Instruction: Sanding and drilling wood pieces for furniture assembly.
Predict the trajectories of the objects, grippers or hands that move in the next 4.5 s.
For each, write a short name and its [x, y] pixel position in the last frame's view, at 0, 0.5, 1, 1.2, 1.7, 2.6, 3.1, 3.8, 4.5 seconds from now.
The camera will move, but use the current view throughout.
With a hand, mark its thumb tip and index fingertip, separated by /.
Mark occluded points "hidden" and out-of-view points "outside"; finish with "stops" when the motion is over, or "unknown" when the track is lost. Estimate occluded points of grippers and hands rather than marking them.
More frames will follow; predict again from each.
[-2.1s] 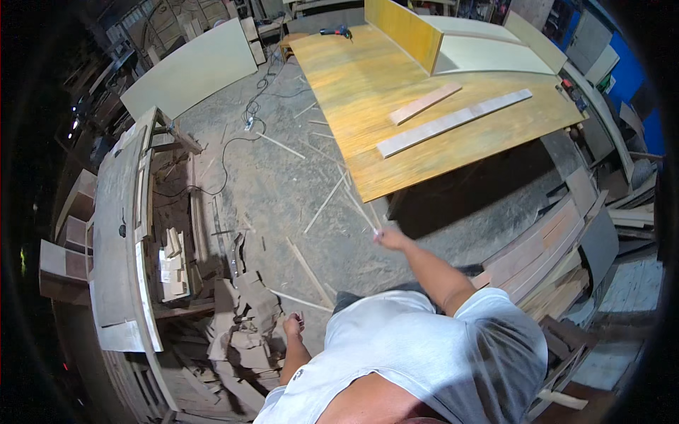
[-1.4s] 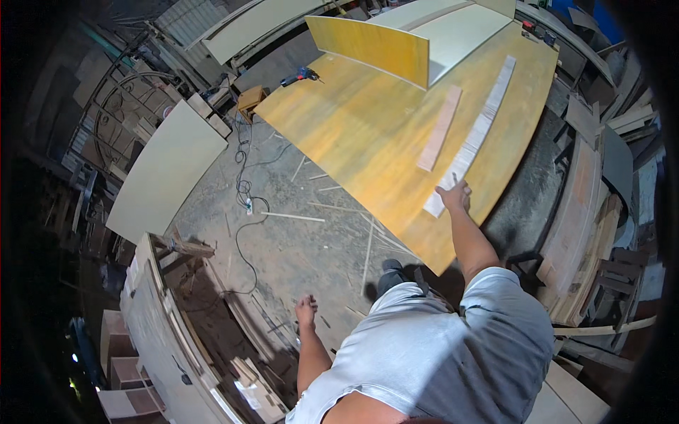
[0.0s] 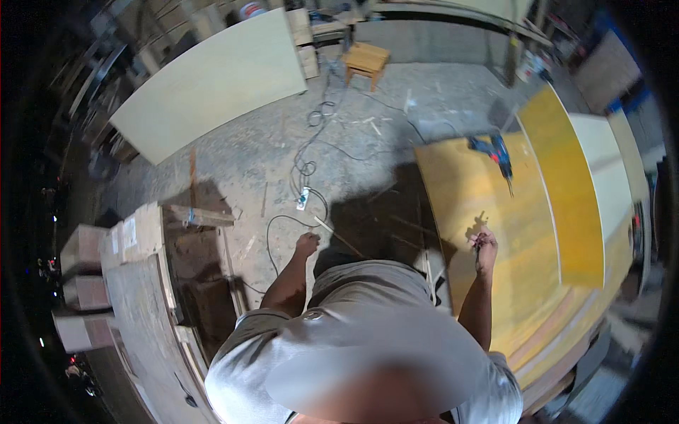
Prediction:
pen: [477, 250] [458, 117] [480, 218] [487, 204] [483, 192] stops
left hand: [317, 234]/[319, 238] [302, 189]/[303, 193] [325, 75]/[326, 79] [371, 63]/[372, 65] [401, 64]/[399, 66] [508, 67]/[505, 68] [500, 68]/[498, 69] [519, 59]/[517, 60] [549, 74]/[548, 73]
right hand: [483, 234]/[481, 229] [458, 121]/[456, 124] [473, 214]/[476, 232] [488, 208]/[488, 224] [477, 104]/[479, 105] [494, 122]/[494, 126] [539, 112]/[539, 114] [553, 109]/[552, 109] [542, 85]/[540, 86]

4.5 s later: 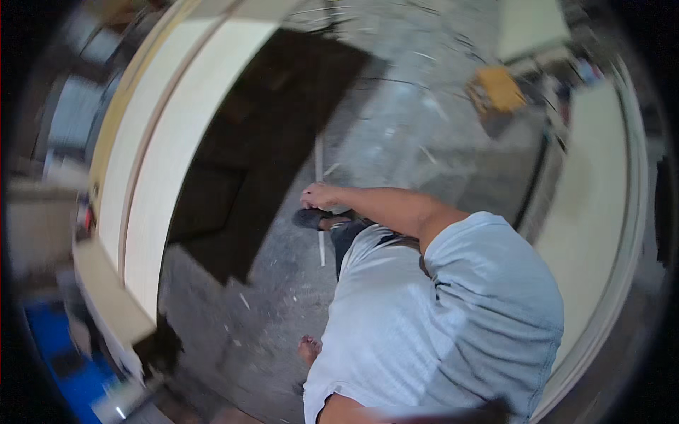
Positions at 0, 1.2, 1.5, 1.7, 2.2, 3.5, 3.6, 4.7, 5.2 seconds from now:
round sanding pad: hidden [567, 111] [519, 74] [468, 38] outside outside outside [201, 47] [215, 19]
long reddish-brown wood strip: [149, 132] [149, 132] [149, 132] [149, 132] [149, 132] [255, 166] [256, 165] [255, 174] [257, 173]
left hand: [305, 337]/[307, 339] [402, 138]/[398, 147] [388, 141]/[386, 149] [339, 157]/[341, 163] [224, 146]/[229, 149] [182, 141]/[189, 144] [183, 142]/[189, 145] [196, 152]/[183, 143] [197, 155]/[185, 147]
right hand: [302, 205]/[306, 209] [560, 118]/[555, 115] [515, 85]/[510, 84] [469, 48]/[460, 48] outside outside/[223, 8] outside/[225, 7] [220, 62]/[225, 55] [238, 29]/[245, 23]

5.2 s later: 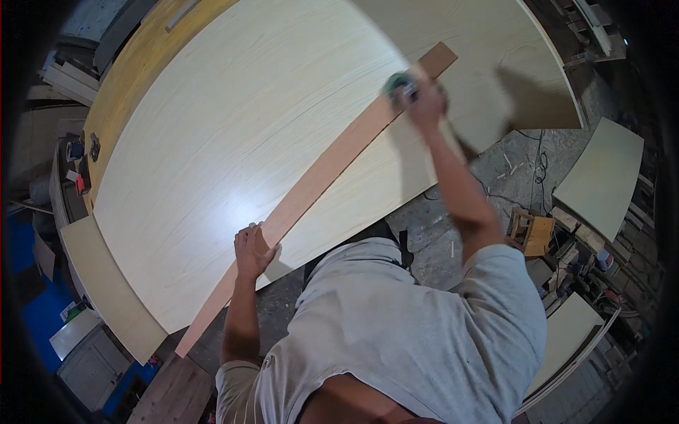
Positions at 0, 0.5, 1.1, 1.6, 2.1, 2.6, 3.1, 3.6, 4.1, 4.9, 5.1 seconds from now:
round sanding pad: [402, 90] [415, 88] [333, 96] [305, 117] [236, 291] [223, 288] [215, 330] [218, 340] [213, 346] [213, 372] [214, 367]
long reddish-brown wood strip: [299, 199] [296, 197] [272, 205] [265, 225] [232, 302] [219, 325] [221, 326] [216, 355] [220, 362] [207, 378] [207, 372]
left hand: [277, 247]/[259, 224] [267, 252]/[257, 226] [286, 210]/[267, 188] [252, 338]/[245, 335] [272, 341]/[269, 337] [213, 360]/[205, 362] [213, 360]/[212, 356] [212, 359]/[216, 358] [222, 360]/[230, 360] [205, 368]/[221, 365] [205, 368]/[220, 363]
right hand: [398, 88]/[411, 84] [409, 88]/[422, 91] [330, 94]/[338, 82] [305, 121]/[305, 107] [237, 288]/[230, 280] [223, 286]/[220, 275] [213, 328]/[215, 321] [216, 338]/[220, 332] [209, 342]/[211, 337] [216, 372]/[213, 368] [218, 367]/[216, 363]

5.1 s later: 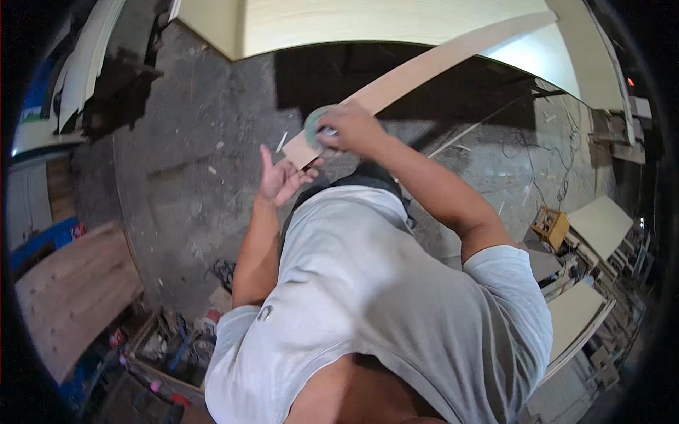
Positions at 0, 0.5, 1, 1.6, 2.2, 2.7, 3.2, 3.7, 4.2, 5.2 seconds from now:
round sanding pad: [323, 128] [431, 160] [446, 170] [520, 155] [544, 90] [559, 76] [564, 84] stops
long reddish-brown wood strip: [433, 63] [434, 60] [445, 31] [483, 19] [502, 21] [499, 25] [520, 24] [502, 18] [500, 17] [520, 40]
left hand: [262, 145]/[311, 146] [283, 138]/[295, 140] [313, 54]/[295, 43] [460, 32]/[450, 10] [496, 32]/[486, 10] [493, 28]/[490, 10] [504, 25]/[499, 7] [488, 15]/outside [480, 12]/outside [486, 28]/[489, 11]
right hand: [322, 139]/[325, 128] [436, 156]/[433, 155] [451, 165]/[447, 164] [522, 154]/[519, 153] [545, 90]/[541, 91] [554, 75]/[555, 76] [560, 47]/[560, 28] [551, 48]/[550, 33] [548, 49]/[547, 35] [557, 64]/[556, 51]

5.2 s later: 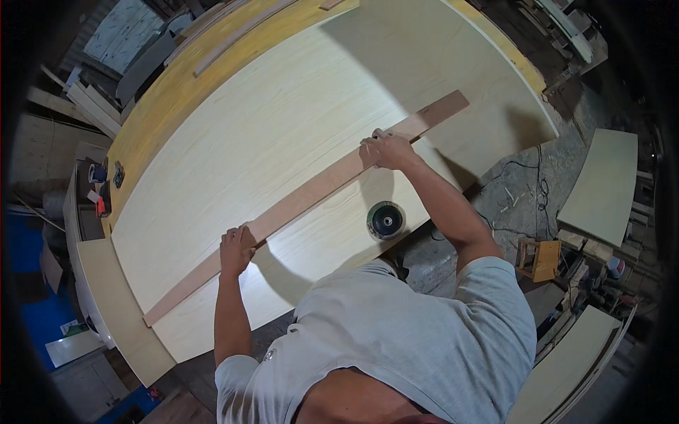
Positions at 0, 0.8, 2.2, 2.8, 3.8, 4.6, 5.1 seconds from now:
long reddish-brown wood strip: [308, 195] [265, 228] [194, 288] stops
left hand: [252, 250]/[242, 225] [259, 262]/[240, 250] [270, 406]/[271, 404] [217, 404]/[219, 403] [141, 296]/[143, 295] [117, 197]/[120, 191] [113, 194]/[117, 192]
right hand: [377, 164]/[365, 143] [381, 160]/[367, 138] [135, 354]/[134, 347] [119, 331]/[116, 317] [122, 340]/[119, 328] [121, 341]/[120, 340] [123, 340]/[121, 336]

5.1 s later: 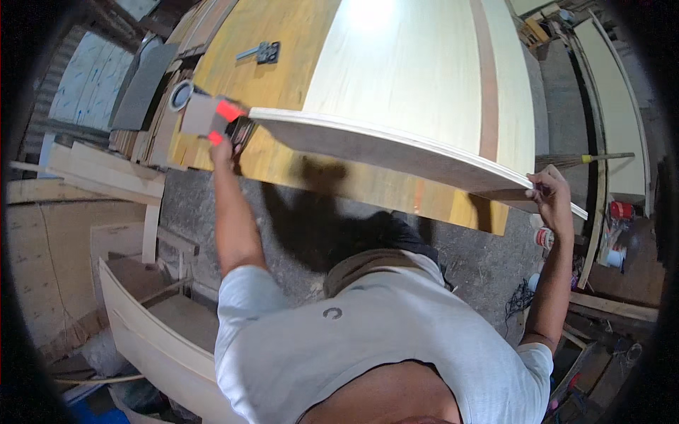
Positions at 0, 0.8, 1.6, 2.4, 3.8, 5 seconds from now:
open red and black cardboard box: [228, 126] [474, 270] [574, 228] [566, 112] outside outside
left hand: [226, 133]/[227, 137] [447, 268]/[451, 260] [558, 224]/[557, 221] [554, 115]/[549, 116] outside outside
right hand: [530, 193]/[531, 179] [535, 284]/[536, 273] [573, 238]/[570, 234] [586, 126]/[581, 123] [523, 2]/[521, 2] outside

